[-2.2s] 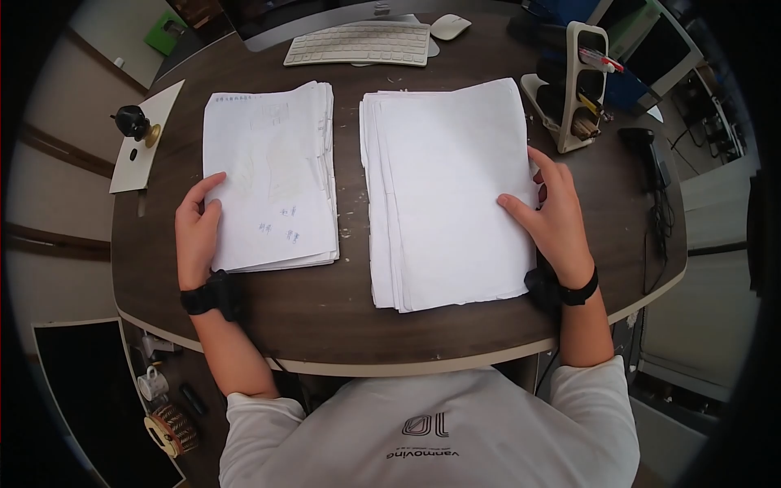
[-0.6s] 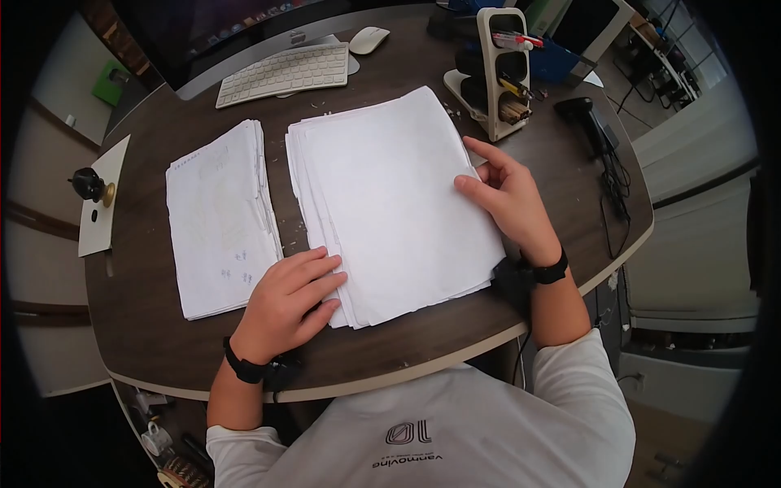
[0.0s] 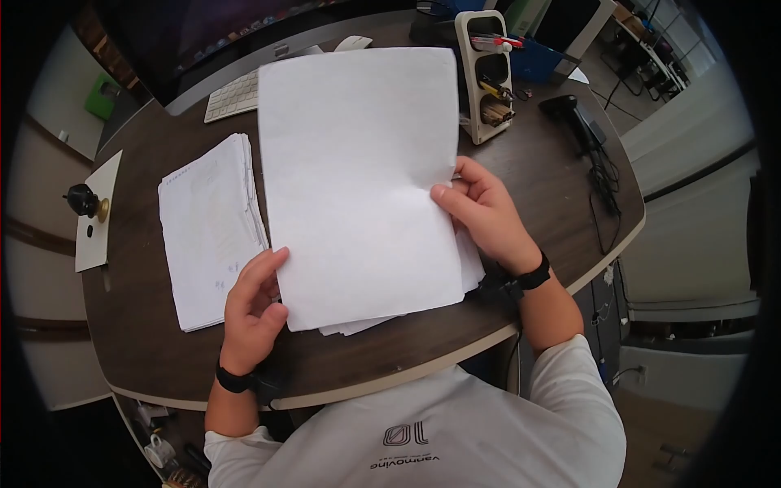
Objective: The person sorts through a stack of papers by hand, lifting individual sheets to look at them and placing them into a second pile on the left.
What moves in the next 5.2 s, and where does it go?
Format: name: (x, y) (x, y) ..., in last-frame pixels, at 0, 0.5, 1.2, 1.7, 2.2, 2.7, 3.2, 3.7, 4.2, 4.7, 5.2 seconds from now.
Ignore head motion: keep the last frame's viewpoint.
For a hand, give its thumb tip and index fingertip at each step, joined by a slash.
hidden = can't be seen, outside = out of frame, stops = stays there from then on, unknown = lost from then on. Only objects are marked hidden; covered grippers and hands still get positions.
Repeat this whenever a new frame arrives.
blank white sheet: (362, 185) (222, 198) (197, 228) (202, 237) (208, 235) (208, 235) (208, 235) (208, 235) hidden hidden hidden
torn sheet with blue writing and pink mark: hidden (384, 214) (384, 214) (385, 216) (386, 216) (394, 206) (402, 198) (361, 214) (192, 228) (207, 233) (209, 234)
white sheet with faint blue notes: hidden hidden hidden hidden hidden (374, 319) (374, 319) (374, 319) (374, 319) (372, 219) (380, 212)
left hand: (289, 307)/(280, 255) (170, 269)/(163, 229) (157, 274)/(157, 244) (163, 279)/(164, 251) (167, 285)/(170, 259) (170, 279)/(167, 252) (176, 255)/(176, 236) (287, 303)/(293, 259) (151, 272)/(150, 243) (165, 269)/(169, 247) (173, 260)/(164, 241)
right hand: (436, 188)/(429, 175) (435, 190)/(444, 162) (421, 210)/(441, 156) (421, 203)/(434, 159) (434, 182)/(443, 175) (447, 167)/(442, 152) (455, 176)/(449, 164) (438, 186)/(430, 180) (431, 184)/(445, 174) (425, 201)/(448, 184) (438, 178)/(441, 178)

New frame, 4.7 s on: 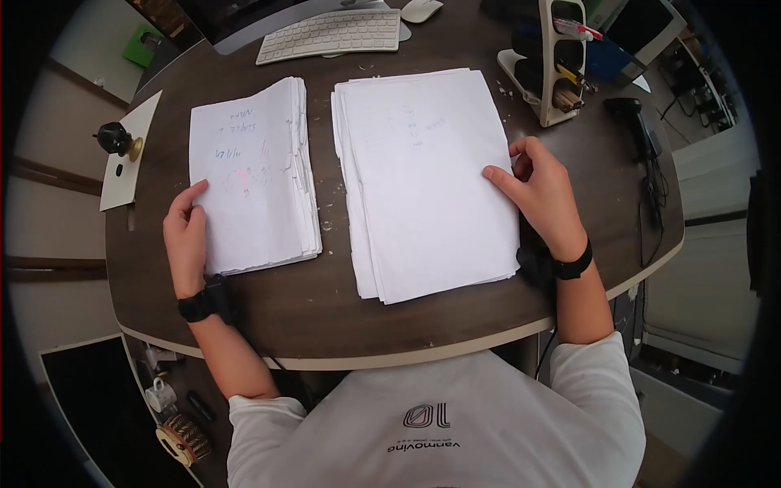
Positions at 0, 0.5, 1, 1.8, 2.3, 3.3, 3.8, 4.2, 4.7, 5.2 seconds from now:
white sheet with faint blue notes: (432, 183) (444, 177) (462, 147) (295, 149) (249, 176) (252, 177) (252, 177) (252, 177) (252, 177) hidden
white sheet with a handwritten column: hidden hidden hidden (435, 183) (435, 183) (426, 186) (422, 188) (419, 189) (371, 177) (247, 181)
left hand: (197, 210)/(204, 187) (207, 201)/(199, 181) (216, 204)/(205, 184) (220, 208)/(218, 172) (191, 208)/(196, 183) (212, 193)/(211, 175) (352, 243)/(357, 206) (365, 246)/(363, 202) (293, 215)/(280, 167) (189, 206)/(187, 178)
right hand: (491, 173)/(515, 160) (509, 152)/(511, 153) (534, 135)/(528, 129) (509, 160)/(508, 144) (490, 176)/(511, 167) (499, 168)/(508, 162) (494, 176)/(494, 170) (488, 183)/(487, 175) (493, 171)/(502, 143) (484, 185)/(511, 174)

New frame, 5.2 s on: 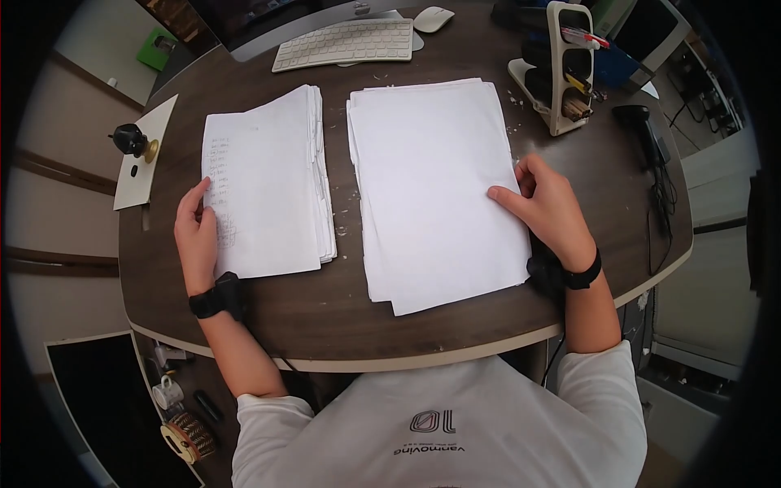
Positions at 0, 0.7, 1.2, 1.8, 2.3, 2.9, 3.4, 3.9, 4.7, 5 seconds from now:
blank white sheet: (442, 195) (445, 195) (434, 171) (416, 162) (234, 149) (165, 154) (220, 169) (251, 182) (257, 181) (261, 177)
left hand: (206, 209)/(204, 181) (210, 205)/(212, 176) (312, 229)/(307, 185) (330, 238)/(328, 192) (179, 217)/(173, 183) (153, 219)/(143, 198) (177, 221)/(178, 193) (193, 222)/(197, 194) (202, 223)/(205, 193) (205, 220)/(207, 193)
right hand: (494, 193)/(521, 183) (502, 185)/(515, 175) (510, 174)/(507, 163) (499, 189)/(498, 172) (514, 164)/(522, 147) (497, 187)/(511, 150) stops

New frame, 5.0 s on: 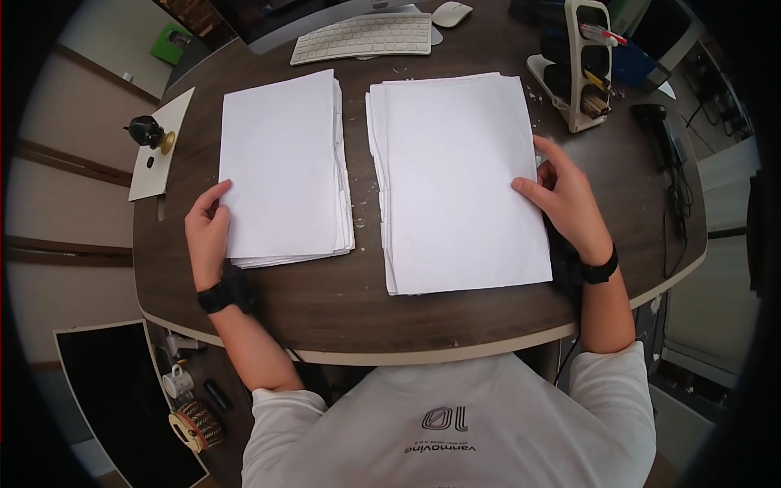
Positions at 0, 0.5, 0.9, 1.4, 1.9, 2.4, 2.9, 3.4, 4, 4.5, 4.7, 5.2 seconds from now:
blank white sheet: (465, 182) (467, 182) (472, 160) (467, 162) (273, 139) (292, 169) (299, 170) stops
sheet with rows of Chinese handwriting: hidden hidden hidden hidden (446, 188) (444, 187) (451, 189) (454, 189) (449, 189) (413, 162) (403, 151) (356, 125)
left hand: (221, 210)/(225, 183) (227, 216)/(233, 191) (229, 190)/(227, 173) (366, 231)/(359, 188) (207, 198)/(202, 163) (230, 202)/(232, 176) (247, 194)/(235, 172) (252, 182)/(250, 169) (388, 236)/(371, 240) (336, 206)/(337, 205) (323, 198)/(329, 196) (272, 184)/(281, 179)
right hand: (520, 184)/(529, 143) (522, 182)/(533, 141) (539, 167)/(540, 157) (540, 196)/(541, 171) (529, 169)/(534, 161) (499, 226)/(499, 174) (514, 223)/(505, 175) (524, 213)/(510, 169) (515, 213)/(509, 162) (507, 213)/(504, 159) (504, 215)/(502, 164) (500, 210)/(494, 168)

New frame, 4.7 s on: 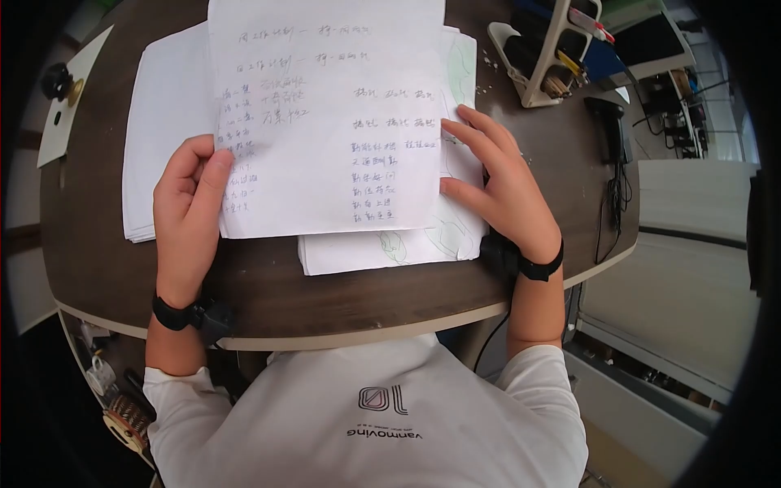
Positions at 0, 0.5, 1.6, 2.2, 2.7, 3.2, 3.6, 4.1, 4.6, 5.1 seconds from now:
sheet with rows of Chinese handwriting: (330, 98) (273, 62) (177, 96) (190, 114) stops
sheet with colorful flower drawing: (421, 238) (421, 238) (421, 238) (421, 238) (383, 139) (404, 94) (360, 93) (330, 91) (295, 72) (315, 66)
white sheet with small red writing: hidden hidden hidden hidden hidden hidden hidden (448, 189) (467, 136) (469, 136)
left hand: (224, 153)/(232, 150) (162, 136)/(175, 129) (112, 156)/(123, 156) (127, 167)/(128, 170) (217, 163)/(212, 154) (305, 220)/(299, 147) (256, 200)/(276, 158) (241, 199)/(261, 158) (220, 188)/(231, 146) (222, 190)/(236, 148)
right hand: (445, 186)/(450, 127) (439, 178)/(440, 130) (455, 142)/(478, 100) (455, 144)/(477, 96) (473, 135)/(486, 120) (505, 123)/(501, 112) (504, 116)/(500, 119) (465, 135)/(477, 106) (498, 117)/(497, 112) (506, 114)/(504, 103)

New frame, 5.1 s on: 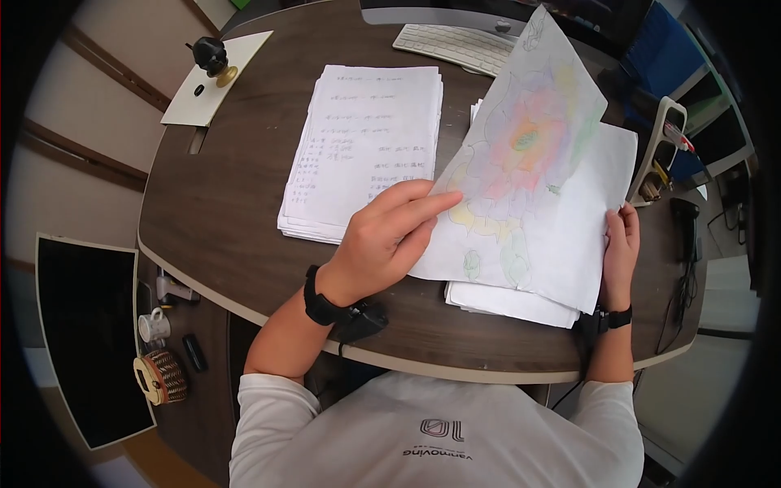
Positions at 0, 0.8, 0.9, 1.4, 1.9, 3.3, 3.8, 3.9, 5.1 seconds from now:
sheet with colorful flower drawing: (519, 159) (361, 126) (362, 136) (367, 144) (397, 142) hidden hidden hidden hidden
white sheet with small red writing: (580, 226) (553, 202) (555, 201) (546, 208) (558, 209) (361, 146) (364, 148) (364, 148) hidden
blank white sheet: hidden hidden hidden hidden hidden (538, 211) (536, 210) (538, 211) (342, 109)
left hand: (424, 222)/(455, 196) (281, 158)/(295, 137) (289, 161)/(303, 145) (301, 161)/(301, 150) (342, 151)/(346, 130) (299, 156)/(313, 137) (314, 159)/(313, 135) (318, 160)/(314, 135) (295, 153)/(302, 116)
right hand: (612, 211)/(611, 202) (610, 211)/(609, 202) (610, 210)/(609, 202) (606, 215)/(606, 200) (619, 216)/(621, 209) (575, 232)/(600, 197) (576, 231)/(599, 200) (576, 231)/(601, 199) (586, 233)/(597, 214)

